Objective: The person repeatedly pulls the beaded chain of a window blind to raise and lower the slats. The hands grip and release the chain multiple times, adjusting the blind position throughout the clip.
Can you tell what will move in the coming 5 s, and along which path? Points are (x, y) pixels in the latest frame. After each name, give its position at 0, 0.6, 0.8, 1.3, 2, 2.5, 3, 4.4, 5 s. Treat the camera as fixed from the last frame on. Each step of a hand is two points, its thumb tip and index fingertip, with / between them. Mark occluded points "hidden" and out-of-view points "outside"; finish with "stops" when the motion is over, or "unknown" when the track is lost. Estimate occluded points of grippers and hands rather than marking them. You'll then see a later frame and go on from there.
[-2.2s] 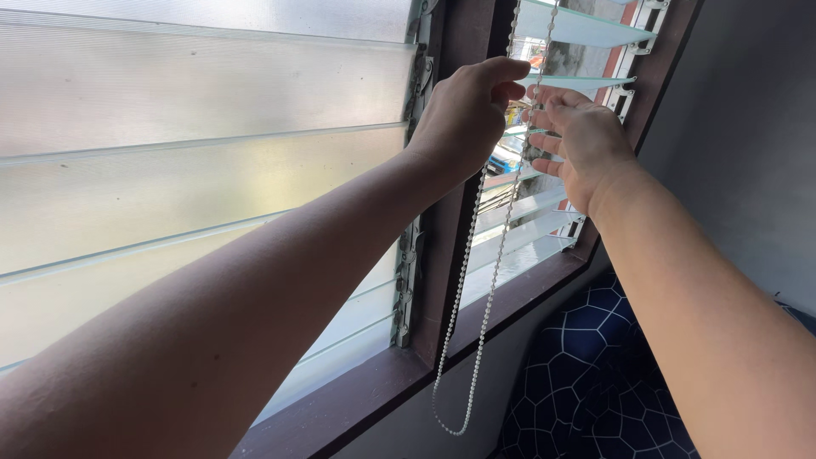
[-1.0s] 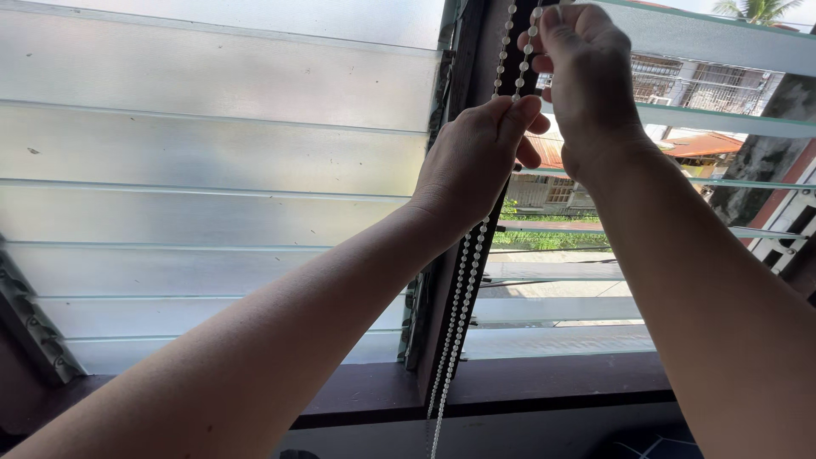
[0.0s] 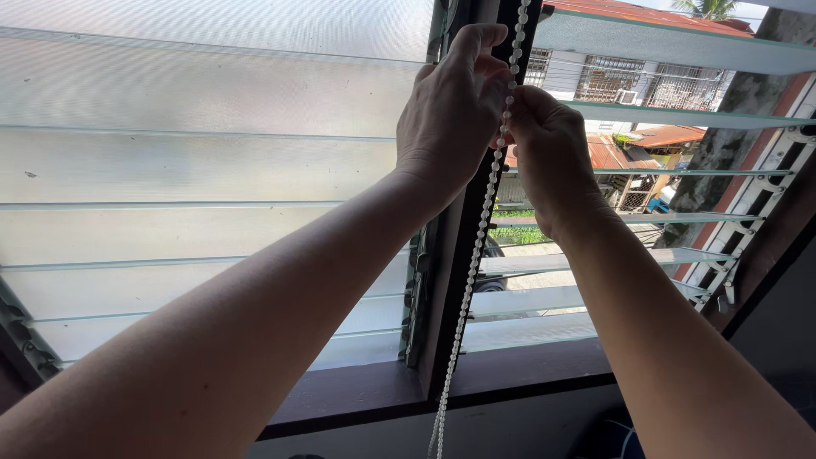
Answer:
white beaded blind chain: (482, 229) (476, 227) (472, 228) (466, 251) (479, 243) (474, 239) (470, 223) (478, 197) (485, 193)
left hand: (503, 76)/(499, 41) (515, 29)/(511, 32) (518, 54)/(514, 52) (527, 141)/(523, 137) (501, 242)/(495, 235) (469, 98)/(495, 79) outside outside outside
right hand: (504, 99)/(484, 112) (511, 84)/(492, 100) (545, 47)/(531, 53) outside (520, 84)/(500, 108) (512, 97)/(493, 117) (500, 139)/(481, 160) outside outside

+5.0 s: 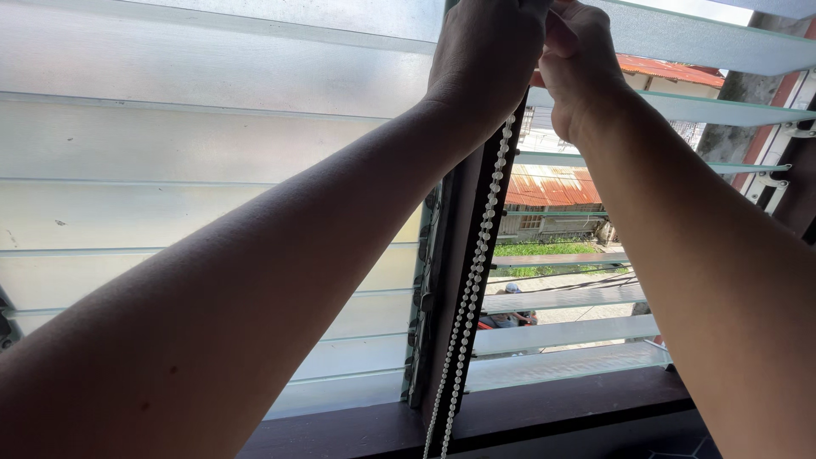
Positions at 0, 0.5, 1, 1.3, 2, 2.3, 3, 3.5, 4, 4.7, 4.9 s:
white beaded blind chain: (486, 229) (487, 227) (478, 233) (473, 234) (508, 229) (505, 238) (493, 225) (473, 209) (473, 190) (503, 162) (505, 164)
left hand: outside/(550, 28) outside/(517, 23) outside/(508, 22) outside/(521, 27) (535, 128)/(537, 127) (525, 175)/(523, 176) (518, 118)/(478, 134) (520, 1)/(514, 0) outside/(511, 9) (525, 97)/(523, 112) (516, 146)/(514, 156)
right hand: outside/(511, 10) (511, 67)/(487, 89) (482, 173)/(459, 198) (489, 148)/(470, 159) outside outside/(530, 6) (520, 83)/(497, 98) (482, 137)/(459, 159) (506, 61)/(500, 63) outside outside

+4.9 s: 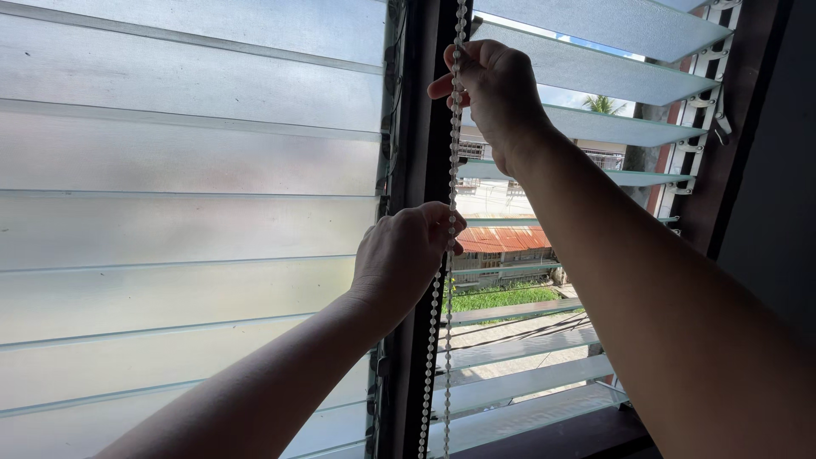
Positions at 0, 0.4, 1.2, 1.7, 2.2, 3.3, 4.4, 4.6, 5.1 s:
white beaded blind chain: (450, 229) (462, 240) (422, 252) (424, 247) (433, 247) (457, 259) (443, 249) (438, 248) (435, 259)
dark striped roller blind: hidden hidden hidden hidden (390, 40) (315, 60) (243, 78) (243, 82) (240, 94)
left hand: (457, 214)/(458, 223) (474, 253)/(468, 261) (442, 111)/(437, 94) (450, 98)/(442, 79) (441, 111)/(441, 117) (470, 249)/(471, 250) (445, 135)/(449, 146) (448, 113)/(448, 125) (449, 131)/(452, 143)
right hand: (456, 54)/(443, 58) (460, 62)/(438, 85) (423, 196)/(399, 212) (425, 224)/(392, 233) (437, 204)/(418, 201) (490, 121)/(465, 129) (441, 234)/(423, 250) (432, 261)/(415, 277) (469, 167)/(449, 183)

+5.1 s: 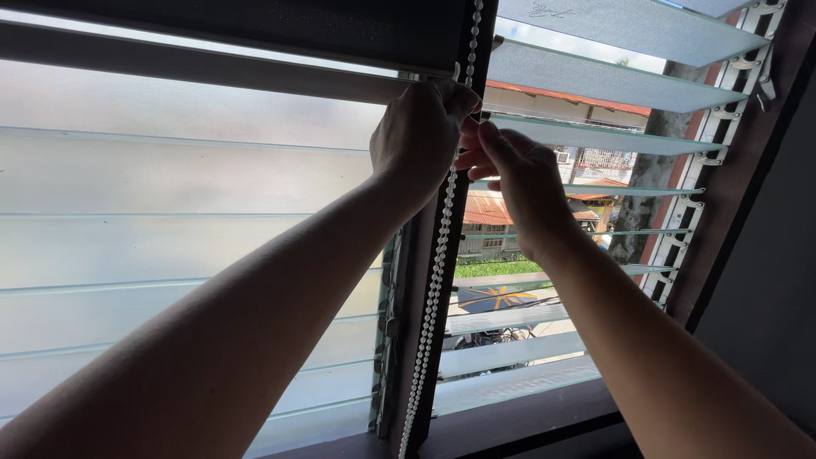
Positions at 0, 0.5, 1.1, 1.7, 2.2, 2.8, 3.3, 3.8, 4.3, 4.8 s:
white beaded blind chain: (445, 229) (465, 245) (468, 227) (445, 238) (443, 239) (455, 245) (456, 243) (459, 250) (439, 250) (433, 253)
dark striped roller blind: (236, 38) (224, 70) (214, 77) (217, 95) (230, 106) (218, 128) (217, 145) (219, 151) (219, 169) (219, 173)
left hand: (469, 90)/(470, 103) (486, 186)/(488, 193) (477, 236)/(472, 246) (452, 90)/(454, 108) (469, 74)/(470, 85) (474, 184)/(472, 190) (465, 265)/(463, 272) (461, 211)/(457, 214) (457, 102)/(459, 116) (465, 115)/(464, 126)
right hand: (488, 132)/(464, 148) (497, 6)/(492, 29) (498, 34)/(480, 61) (468, 169)/(448, 188) (450, 217)/(431, 236) (493, 54)/(483, 76) (486, 40)/(475, 64) (482, 139)/(464, 151) (439, 241)/(424, 253) (472, 169)/(455, 179)

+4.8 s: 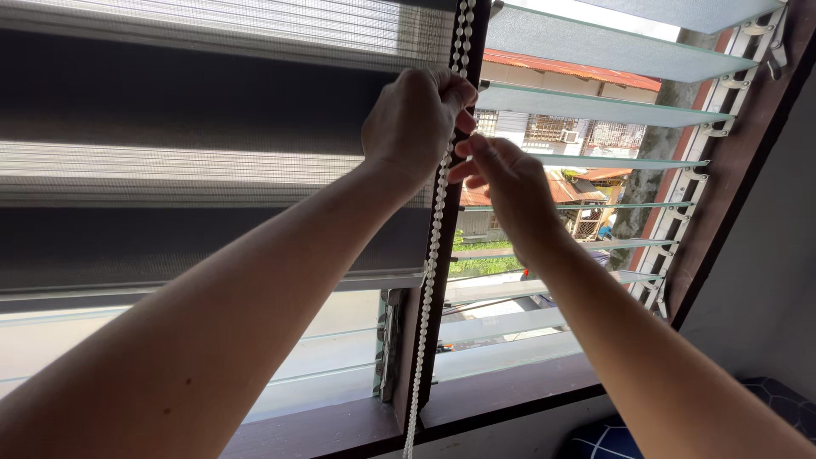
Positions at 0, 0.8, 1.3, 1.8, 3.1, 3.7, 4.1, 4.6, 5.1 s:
white beaded blind chain: (436, 229) (454, 227) (450, 233) (441, 236) (441, 244) (443, 242) (429, 245) (435, 247) (446, 245)
dark striped roller blind: (217, 150) (205, 173) (212, 182) (216, 188) (197, 208) (205, 212) (213, 218) (213, 221) (193, 234)
left hand: (468, 85)/(467, 98) (468, 248)/(464, 251) (453, 107)/(462, 142) (467, 78)/(471, 89) (454, 261)/(453, 270) (433, 133)/(443, 130) (461, 53)/(461, 62) (460, 122)/(463, 128) (453, 245)/(452, 247)
right hand: (476, 142)/(458, 153) (489, 4)/(474, 35) (473, 117)/(456, 134) (445, 215)/(429, 229) (478, 54)/(463, 73) (458, 156)/(439, 169) (427, 237)/(414, 248) (453, 172)/(454, 183) (461, 41)/(455, 53)

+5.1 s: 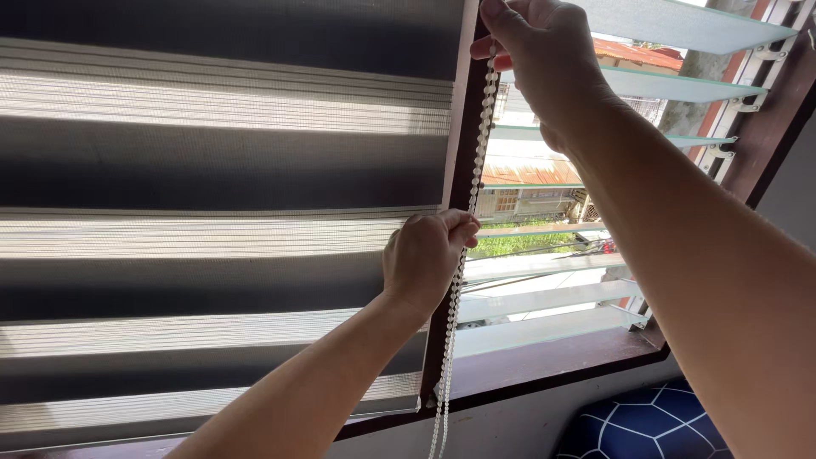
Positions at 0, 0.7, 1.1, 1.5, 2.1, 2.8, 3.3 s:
white beaded blind chain: (469, 223) (460, 232) (467, 228) (465, 231) (454, 242) (439, 272) (425, 263)
dark striped roller blind: (223, 214) (218, 226) (234, 220) (225, 223) (214, 238) (161, 274) (135, 306)
left hand: (475, 223)/(474, 225) (467, 109)/(472, 131) (505, 32)/(508, 46) (491, 108)/(495, 116) (478, 152)/(481, 151) (427, 254)/(445, 237) (395, 296)/(411, 259)
right hand: (488, 8)/(479, 21) (483, 120)/(467, 128) (469, 189)/(453, 196) (484, 151)/(467, 164) (478, 171)/(471, 159) (445, 263)/(443, 230) (436, 296)/(436, 251)

